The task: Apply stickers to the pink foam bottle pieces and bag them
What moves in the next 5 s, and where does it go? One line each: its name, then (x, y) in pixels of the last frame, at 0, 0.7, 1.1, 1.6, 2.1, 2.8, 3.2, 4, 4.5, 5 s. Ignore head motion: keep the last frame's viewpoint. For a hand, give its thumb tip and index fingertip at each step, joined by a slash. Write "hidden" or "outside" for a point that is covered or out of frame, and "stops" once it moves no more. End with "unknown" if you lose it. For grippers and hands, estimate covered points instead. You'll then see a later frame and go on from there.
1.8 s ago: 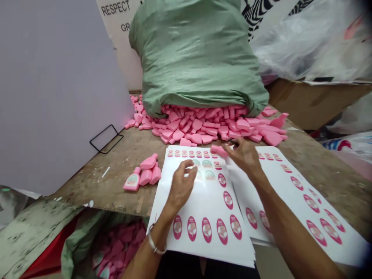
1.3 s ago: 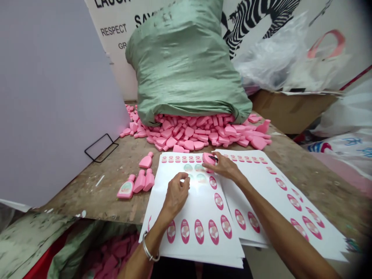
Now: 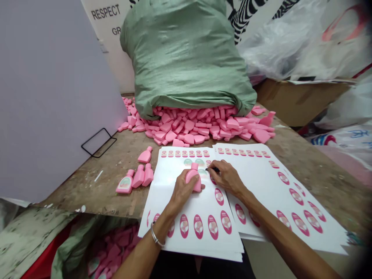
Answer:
pink foam bottle: (194, 178) (193, 180) (192, 179) (189, 181) (177, 195) (176, 192) (139, 172) (117, 176) stops
small black tool: (214, 170) (214, 170) (212, 168) (227, 163) (211, 182) (214, 170) (201, 135) (204, 165) (200, 172) (202, 172)
pale green sticker: hidden hidden (202, 172) (208, 161) (190, 184) (188, 185) hidden hidden hidden hidden
left hand: (200, 173)/(197, 173) (200, 173)/(197, 172) (200, 173)/(197, 172) (192, 168)/(195, 171) (178, 169)/(195, 174) (196, 189)/(196, 176) (143, 182)/(140, 167) (184, 174)/(185, 175) (185, 172)/(184, 172) (172, 168)/(183, 169)
right hand: (209, 168)/(210, 170) (208, 168)/(209, 170) (207, 169)/(209, 169) (212, 164)/(216, 166) (198, 182)/(197, 178) (196, 178)/(201, 163) (203, 142)/(200, 135) (200, 166)/(199, 165) (194, 171)/(197, 172) (191, 171)/(192, 170)

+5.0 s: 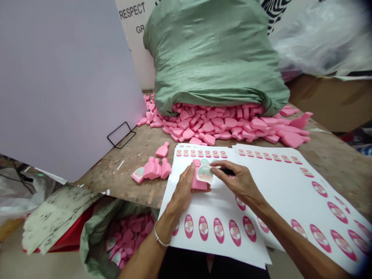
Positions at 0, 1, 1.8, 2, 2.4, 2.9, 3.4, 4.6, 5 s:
pink foam bottle: (200, 176) (199, 181) (140, 185) stops
small black tool: (226, 170) (215, 163) (219, 160) (216, 157) (216, 162) (217, 160) (217, 156) (220, 166) (218, 164)
pale green sticker: (204, 174) (200, 183) hidden hidden hidden hidden hidden hidden hidden
pale green sticker: (206, 160) (206, 160) (206, 160) (206, 160) (206, 160) (206, 160) (206, 160) (199, 169) (198, 167)
left hand: (195, 163)/(203, 166) (205, 187)/(202, 167) (202, 157)/(202, 157) (198, 157)/(198, 161) (200, 157)/(199, 161) (199, 157)/(199, 161) (199, 157)/(198, 161) (188, 155)/(204, 158) (194, 157)/(204, 158)
right hand: (214, 168)/(213, 168) (204, 165)/(206, 154) (208, 166)/(207, 161) (215, 156)/(215, 156) (210, 160)/(212, 163) (212, 159)/(214, 161) (211, 158)/(214, 159) (207, 164)/(204, 163) (206, 162)/(204, 161)

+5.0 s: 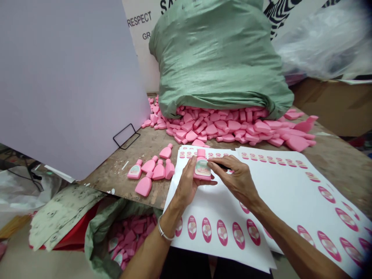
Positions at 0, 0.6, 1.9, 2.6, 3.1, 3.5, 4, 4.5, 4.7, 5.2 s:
pink foam bottle: (202, 166) (196, 179) (161, 188) stops
pink foam bottle: hidden hidden (214, 167) (213, 165) (214, 168) (211, 168) (211, 167) (166, 166) (152, 166) (155, 171)
pink foam bottle: hidden hidden hidden hidden hidden hidden (193, 139) (193, 139) (192, 139) (192, 166)
small black tool: (221, 166) (225, 150) (233, 161) (237, 163) (240, 170) (235, 170) (233, 167) (206, 140) (211, 148) (229, 173)
pale green sticker: (202, 167) (198, 180) hidden hidden hidden hidden hidden hidden hidden hidden
pale green sticker: hidden (220, 165) (220, 165) (223, 166) (215, 169) (212, 170) (212, 169) hidden hidden hidden
left hand: (198, 158)/(207, 160) (199, 180)/(198, 168) (221, 162)/(217, 164) (220, 160)/(216, 162) (205, 156)/(221, 165) (202, 156)/(219, 165) (222, 172)/(218, 164) (169, 171)/(166, 160) (152, 172)/(151, 160) (195, 165)/(192, 161)
right hand: (210, 164)/(207, 163) (211, 155)/(214, 144) (230, 161)/(230, 163) (230, 161)/(235, 163) (224, 166)/(221, 165) (222, 167)/(219, 166) (222, 165)/(222, 162) (206, 147)/(204, 138) (198, 140)/(194, 133) (216, 180)/(222, 171)

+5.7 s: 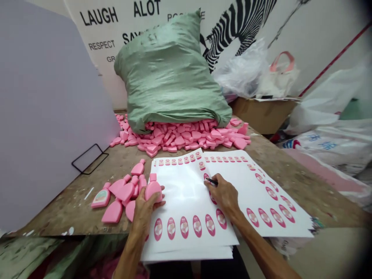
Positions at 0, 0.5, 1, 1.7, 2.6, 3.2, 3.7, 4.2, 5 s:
pink foam bottle: (153, 189) (156, 195) (157, 196) (173, 207) (172, 207) (172, 207) (171, 208) (135, 189) (131, 188)
small black tool: (212, 181) (233, 179) (218, 188) (197, 200) (199, 201) (193, 204) (194, 190) (187, 148) (201, 174)
white sticker sheet: (187, 198) (202, 190) (222, 190) (250, 188) stops
pale green sticker: hidden hidden (185, 204) (185, 204) (179, 206) (173, 209) (172, 210) hidden hidden
left hand: (162, 190)/(157, 184) (162, 196)/(159, 193) (165, 197)/(160, 193) (177, 201)/(178, 202) (160, 199)/(175, 200) (160, 197)/(176, 199) (179, 209)/(180, 203) (138, 191)/(135, 182) (183, 186)/(184, 187)
right hand: (208, 181)/(212, 186) (225, 179)/(226, 182) unknown

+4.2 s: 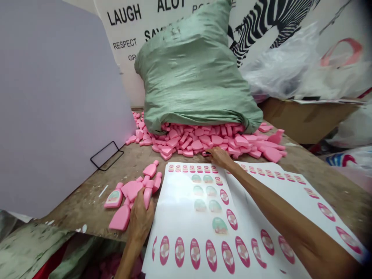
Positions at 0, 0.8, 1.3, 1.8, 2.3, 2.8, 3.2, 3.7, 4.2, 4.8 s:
pink foam bottle: hidden (195, 206) (210, 226) (206, 222) (206, 224) (203, 223) (185, 228) (142, 203) (150, 207) (150, 207)
pink foam bottle: hidden hidden hidden hidden hidden hidden hidden hidden (183, 210) (193, 219)
small black tool: (206, 153) (227, 191) (236, 221) (247, 226) (234, 230) (226, 225) (222, 190) (216, 195) (209, 201) (216, 202)
pale green sticker: (220, 226) (220, 226) (220, 226) (225, 230) (208, 230) (204, 228) (187, 233) hidden hidden hidden
left hand: (150, 197)/(148, 186) (205, 205)/(204, 204) (218, 224)/(216, 224) (212, 221)/(213, 218) (194, 213)/(210, 217) (213, 233)/(211, 220) (192, 232)/(193, 223) (144, 201)/(139, 186) (185, 199)/(187, 194) (198, 207)/(198, 205)
right hand: (213, 155)/(208, 153) (219, 193)/(218, 193) (231, 219)/(231, 221) (233, 222)/(242, 225) (216, 225)/(212, 219) (214, 224)/(213, 215) (206, 194)/(209, 183) (188, 153)/(190, 150) (200, 203)/(199, 203) (213, 202)/(214, 205)

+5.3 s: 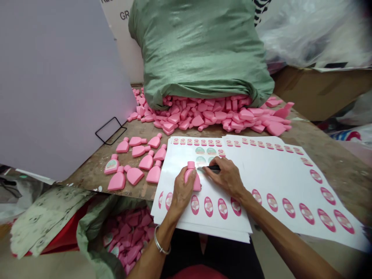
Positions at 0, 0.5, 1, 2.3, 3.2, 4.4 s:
pink foam bottle: (192, 177) (194, 179) (193, 178) (146, 174) stops
pink foam bottle: hidden hidden hidden (215, 179) (213, 173) (208, 173)
small black tool: (213, 167) (215, 175) (209, 173) (233, 167) (230, 167) (232, 174)
pale green sticker: (202, 170) (196, 180) (194, 180) hidden hidden hidden
pale green sticker: (218, 172) (218, 172) (218, 172) (218, 172) (218, 172) (209, 174)
left hand: (197, 169)/(197, 169) (182, 164)/(197, 166) (194, 171)/(196, 167) (224, 189)/(222, 176) (220, 167)/(217, 173) (199, 163)/(215, 170)
right hand: (207, 167)/(213, 167) (201, 174)/(198, 173) (199, 173)/(199, 170) (227, 173)/(232, 177) (228, 166)/(228, 170) (218, 170)/(214, 169)

